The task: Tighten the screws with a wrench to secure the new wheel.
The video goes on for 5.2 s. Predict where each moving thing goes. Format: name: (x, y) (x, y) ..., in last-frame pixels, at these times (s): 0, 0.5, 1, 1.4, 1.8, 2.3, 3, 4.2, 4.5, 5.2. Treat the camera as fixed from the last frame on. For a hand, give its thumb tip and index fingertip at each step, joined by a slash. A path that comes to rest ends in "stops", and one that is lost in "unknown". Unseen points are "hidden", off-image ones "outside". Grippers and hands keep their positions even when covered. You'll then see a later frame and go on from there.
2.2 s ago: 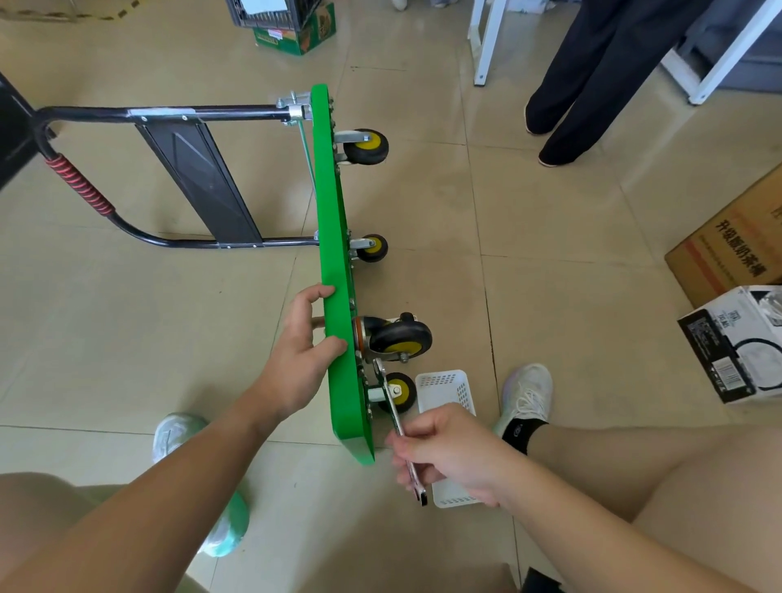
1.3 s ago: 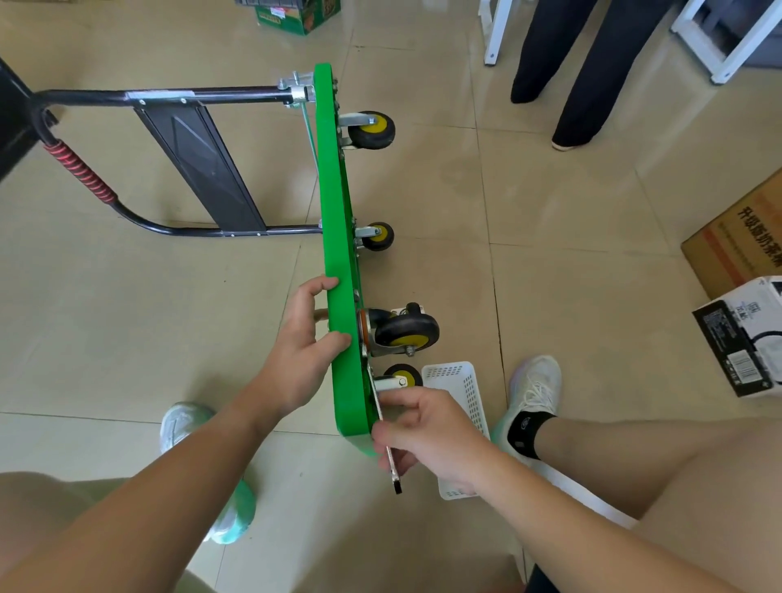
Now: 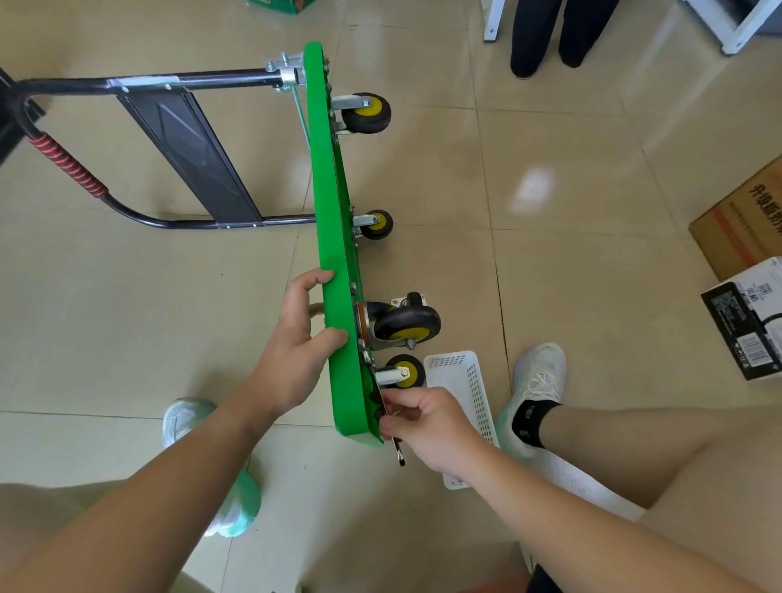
silver metal wrench: (384, 410) (383, 416) (399, 418) (389, 409) (380, 405) (378, 415) (411, 419) (378, 413) (396, 380) (389, 416)
right hand: (381, 423)/(372, 393) (377, 423)/(363, 407) (385, 419)/(383, 428) (385, 425)/(373, 404) (374, 415)/(366, 394) (369, 415)/(360, 415) (400, 424)/(394, 422) (374, 412)/(362, 401) (366, 360)/(364, 367) (383, 425)/(370, 414)

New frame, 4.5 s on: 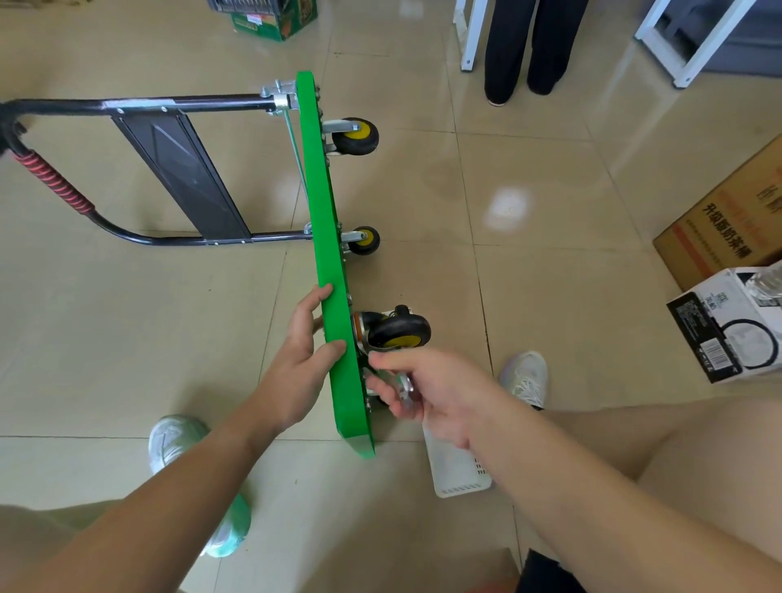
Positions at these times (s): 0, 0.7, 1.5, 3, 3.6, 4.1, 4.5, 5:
silver metal wrench: (393, 384) (384, 421) (379, 420) (382, 426) (385, 388) (401, 434) (380, 418) (380, 420)
right hand: (365, 366)/(363, 372) (379, 431)/(367, 420) (373, 417)/(361, 413) (380, 421)/(367, 413) (362, 370)/(362, 381) (389, 428)/(386, 433) (376, 422)/(365, 421) (374, 411)/(364, 418)

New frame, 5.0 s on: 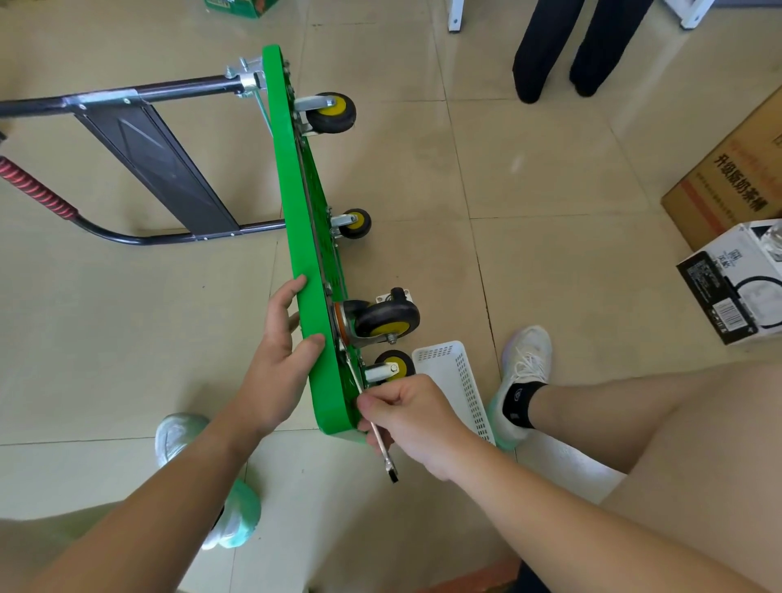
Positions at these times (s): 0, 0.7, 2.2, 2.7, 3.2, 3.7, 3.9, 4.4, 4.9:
silver metal wrench: (368, 412) (372, 382) (367, 406) (367, 405) (370, 405) (360, 405) (362, 403) (366, 405) (398, 425)
right hand: (361, 403)/(351, 411) (344, 369)/(350, 382) (357, 399)/(351, 411) (355, 415)/(354, 421) (357, 401)/(348, 408) (349, 394)/(355, 413) (349, 396)/(355, 417) (354, 394)/(356, 421) (397, 432)/(389, 440)

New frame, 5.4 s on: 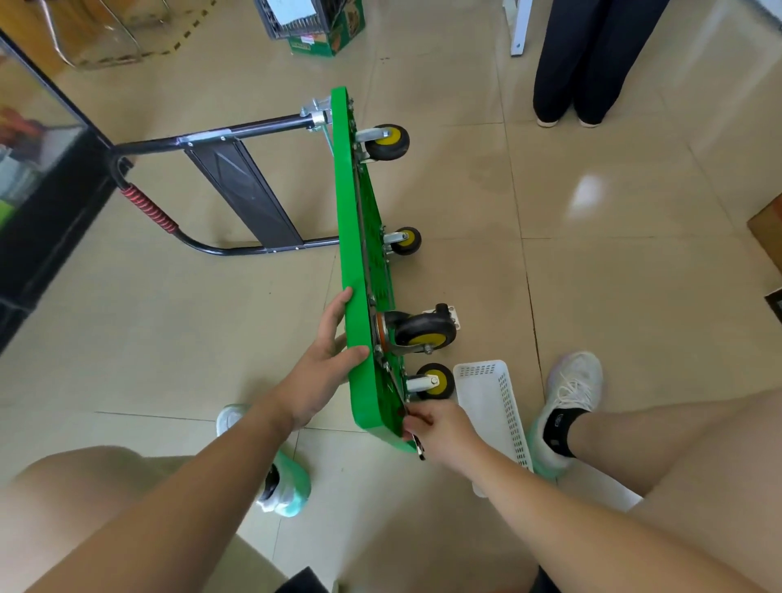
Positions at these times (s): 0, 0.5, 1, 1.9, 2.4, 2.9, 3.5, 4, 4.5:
silver metal wrench: (404, 413) (398, 414) (415, 429) (407, 409) (406, 401) (404, 420) (412, 422) (412, 417) (403, 413)
right hand: (409, 420)/(396, 425) (390, 414)/(386, 415) (408, 433)/(404, 435) (408, 421)/(397, 405) (407, 411)/(390, 404) (399, 419)/(386, 411) (401, 423)/(401, 428) (409, 427)/(405, 409) (402, 421)/(390, 407)

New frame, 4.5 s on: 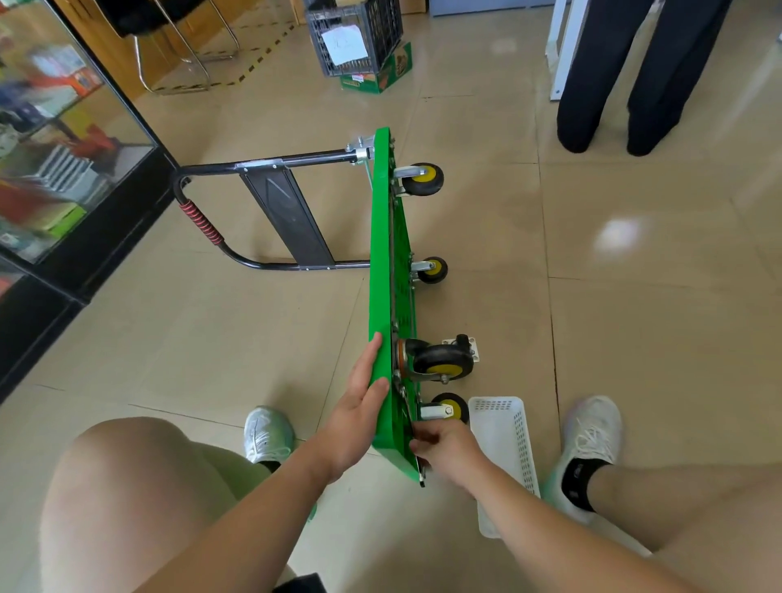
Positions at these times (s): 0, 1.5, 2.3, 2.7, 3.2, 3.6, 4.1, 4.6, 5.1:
silver metal wrench: (413, 438) (414, 448) (405, 418) (428, 463) (412, 440) (412, 444) (412, 408) (425, 453) (414, 445)
right hand: (412, 445)/(401, 430) (410, 451)/(405, 439) (395, 407)/(395, 409) (419, 460)/(414, 456) (408, 447)/(404, 433) (406, 447)/(399, 439) (396, 405)/(396, 406) (417, 452)/(411, 445) (404, 449)/(399, 448)

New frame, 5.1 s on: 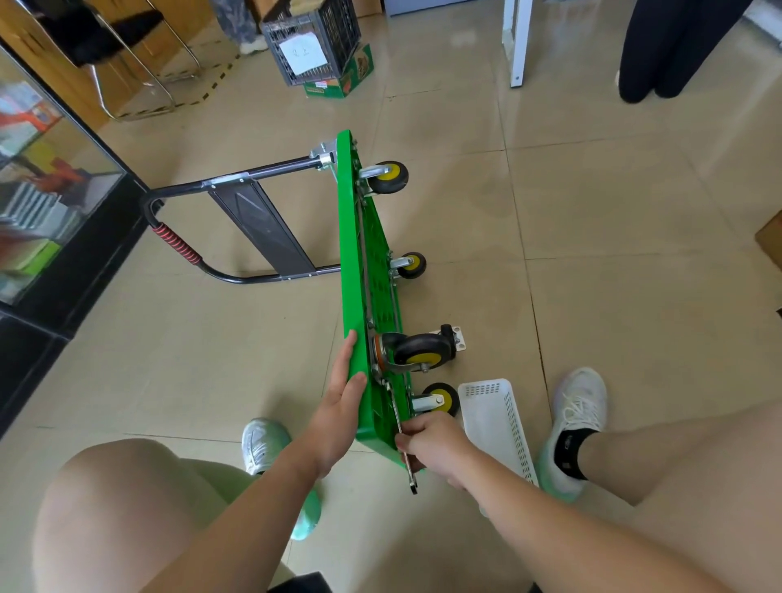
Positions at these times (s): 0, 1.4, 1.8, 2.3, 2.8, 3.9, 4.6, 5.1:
right hand: (391, 440)/(386, 440) (394, 442)/(391, 441) (387, 435)/(388, 443) (392, 426)/(395, 430) (401, 439)/(399, 424) (394, 436)/(386, 426) (388, 419)/(389, 424) (409, 449)/(405, 429)

